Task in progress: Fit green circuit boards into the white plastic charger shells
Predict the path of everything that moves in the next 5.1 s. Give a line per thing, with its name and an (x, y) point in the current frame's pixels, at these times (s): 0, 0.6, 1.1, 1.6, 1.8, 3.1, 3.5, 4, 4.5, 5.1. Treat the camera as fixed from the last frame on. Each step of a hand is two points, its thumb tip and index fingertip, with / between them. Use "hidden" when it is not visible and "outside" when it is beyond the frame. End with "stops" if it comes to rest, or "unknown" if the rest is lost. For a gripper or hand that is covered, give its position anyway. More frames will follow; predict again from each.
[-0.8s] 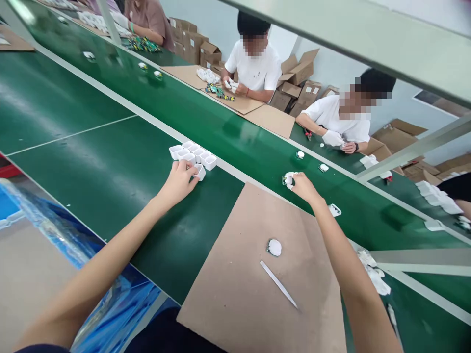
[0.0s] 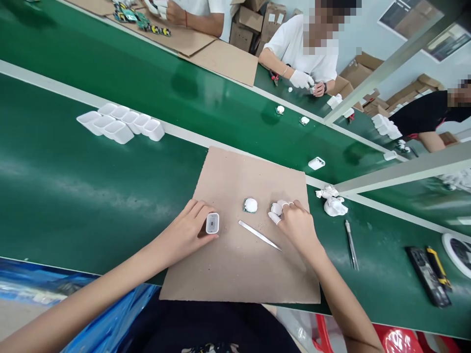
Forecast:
white plastic charger shell: (212, 224) (226, 216) (254, 231) (247, 243) (245, 244) (248, 244) (254, 235) (257, 238) stops
green circuit board with white top: (277, 210) (280, 218) (280, 231) (263, 243) (261, 245) (277, 253) (270, 247) (246, 256) (237, 255) (238, 251)
left hand: (214, 232)/(217, 218) (228, 224)/(235, 207) (259, 242)/(264, 220) (264, 253)/(264, 228) (264, 254)/(265, 228) (257, 259)/(252, 238) (254, 248)/(265, 221) (254, 245)/(269, 224) (253, 244)/(272, 224) (251, 243)/(267, 224)
right hand: (276, 212)/(281, 215) (279, 222)/(276, 208) (282, 238)/(278, 218) (270, 251)/(268, 230) (261, 278)/(270, 225) (277, 261)/(291, 226) (271, 255)/(285, 228) (264, 265)/(268, 243) (261, 261)/(261, 250) (257, 254)/(264, 234)

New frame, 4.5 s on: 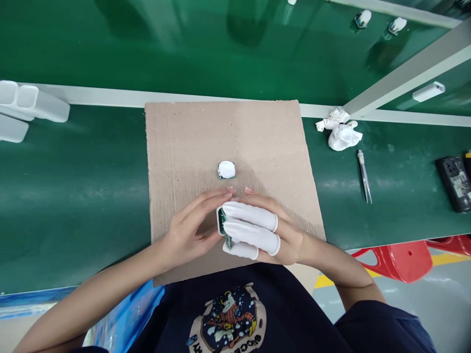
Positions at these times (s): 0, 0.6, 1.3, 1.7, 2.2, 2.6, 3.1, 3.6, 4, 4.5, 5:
white plastic charger shell: (222, 221) (223, 218) (224, 235) (224, 235) (224, 242) (215, 233) (214, 241) (216, 236) (215, 214) (217, 214) (220, 227)
green circuit board with white top: (226, 227) (228, 224) (217, 218) (218, 222) (218, 230) (219, 230) (218, 240) (224, 233) (219, 213) (222, 212) (224, 228)
left hand: (227, 221)/(239, 196) (227, 220)/(236, 196) (223, 255)/(248, 234) (221, 254)/(247, 231) (222, 259)/(249, 236) (210, 258)/(245, 232) (206, 260)/(233, 250) (216, 253)/(250, 221) (221, 232)/(230, 186) (224, 231)/(231, 185) (228, 241)/(224, 201)
right hand: (231, 247)/(224, 237) (228, 237)/(220, 219) (226, 244)/(220, 203) (225, 248)/(219, 210) (226, 248)/(221, 224) (231, 262)/(220, 226) (232, 254)/(225, 243) (237, 243)/(232, 237) (323, 159)/(326, 153) (342, 142)/(342, 138) (285, 197)/(293, 156)

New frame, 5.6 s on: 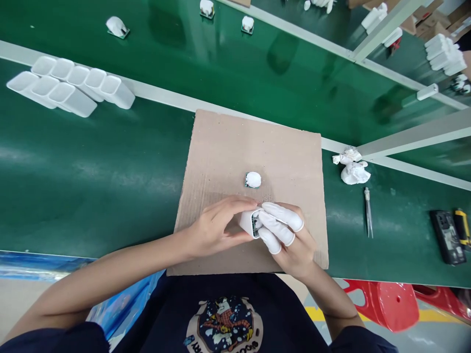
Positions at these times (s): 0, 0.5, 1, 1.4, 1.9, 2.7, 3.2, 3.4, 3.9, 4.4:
white plastic charger shell: (250, 223) (255, 224) (252, 221) (256, 225) (252, 217) (253, 216) (251, 216) (250, 220) (251, 218) (260, 226)
left hand: (259, 238)/(261, 209) (260, 238)/(262, 210) (258, 232)/(261, 208) (262, 239)/(265, 211) (256, 232)/(257, 210) (258, 228)/(259, 208) (257, 223)/(256, 214) (257, 224)/(258, 215) (255, 222)/(257, 207) (263, 245)/(276, 204)
right hand: (264, 230)/(264, 216) (265, 230)/(270, 208) (266, 227)/(260, 216) (269, 230)/(264, 217) (267, 228)/(261, 209) (258, 241)/(261, 216) (250, 233)/(259, 212) (251, 235)/(254, 216) (274, 215)/(271, 221) (263, 255)/(275, 202)

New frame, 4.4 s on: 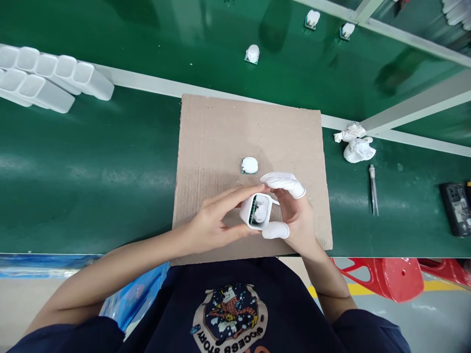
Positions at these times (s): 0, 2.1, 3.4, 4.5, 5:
white plastic charger shell: (256, 211) (255, 226) (224, 219) (243, 227) (244, 225)
green circuit board with white top: (258, 211) (259, 228) (233, 219) (253, 232) (255, 231)
green circuit board with white top: (252, 55) (252, 55) (259, 184) stops
left hand: (261, 230)/(271, 186) (252, 245)/(273, 193) (239, 253)/(246, 191) (244, 257)/(262, 217) (244, 254)/(262, 215)

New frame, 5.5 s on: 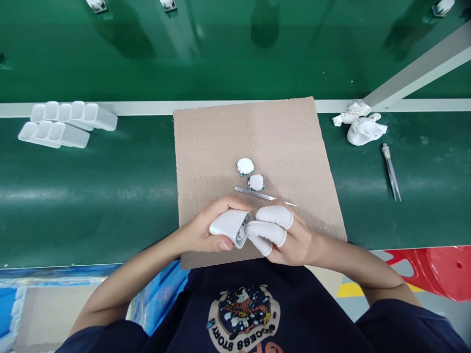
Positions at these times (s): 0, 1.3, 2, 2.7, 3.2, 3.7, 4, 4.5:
white plastic charger shell: (230, 227) (219, 228) (231, 220) (236, 212) (236, 212) (237, 221) (230, 221) (198, 181)
green circuit board with white top: (243, 230) (230, 232) (241, 228) (241, 216) (241, 217) (245, 231) (236, 231) (195, 182)
left hand: (224, 257)/(251, 212) (211, 273)/(238, 215) (227, 229)/(242, 212) (242, 190)/(228, 214) (230, 189)/(240, 210) (227, 209)/(244, 217) (216, 206)/(237, 213) (188, 165)/(201, 193)
right hand: (256, 232)/(248, 232) (267, 226)/(269, 226) (268, 220)/(255, 226) (258, 223)/(259, 231) (248, 224)/(247, 227) (248, 241)/(244, 244) (260, 230)/(254, 231) (367, 127)/(369, 140)

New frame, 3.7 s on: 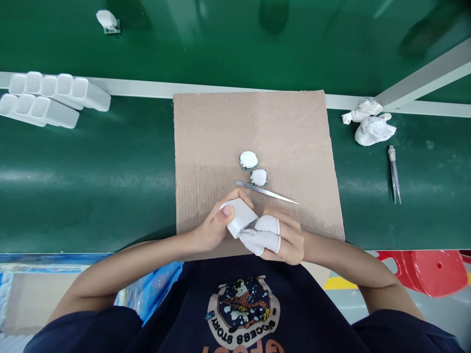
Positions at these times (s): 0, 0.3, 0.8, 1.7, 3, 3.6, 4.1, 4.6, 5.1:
white plastic charger shell: (239, 217) (231, 219) (150, 198) hidden hidden (231, 306) (323, 46) (343, 40) (343, 40)
green circuit board with white top: (247, 227) (239, 228) (197, 174) hidden (211, 194) (247, 228) (327, 46) hidden hidden
green circuit board with white top: (108, 22) (108, 22) (108, 22) (108, 22) (108, 22) (108, 22) (108, 22) outside (256, 151)
left hand: (230, 204)/(246, 212) (220, 200)/(240, 208) (190, 154)/(203, 186) unknown
right hand: (250, 238)/(245, 240) (264, 228)/(258, 229) (379, 126)/(379, 140) (392, 191)/(381, 197) (205, 212)/(195, 189) (248, 246)/(236, 213) (311, 58)/(319, 53) (274, 45)/(279, 40) (307, 163)/(278, 159)

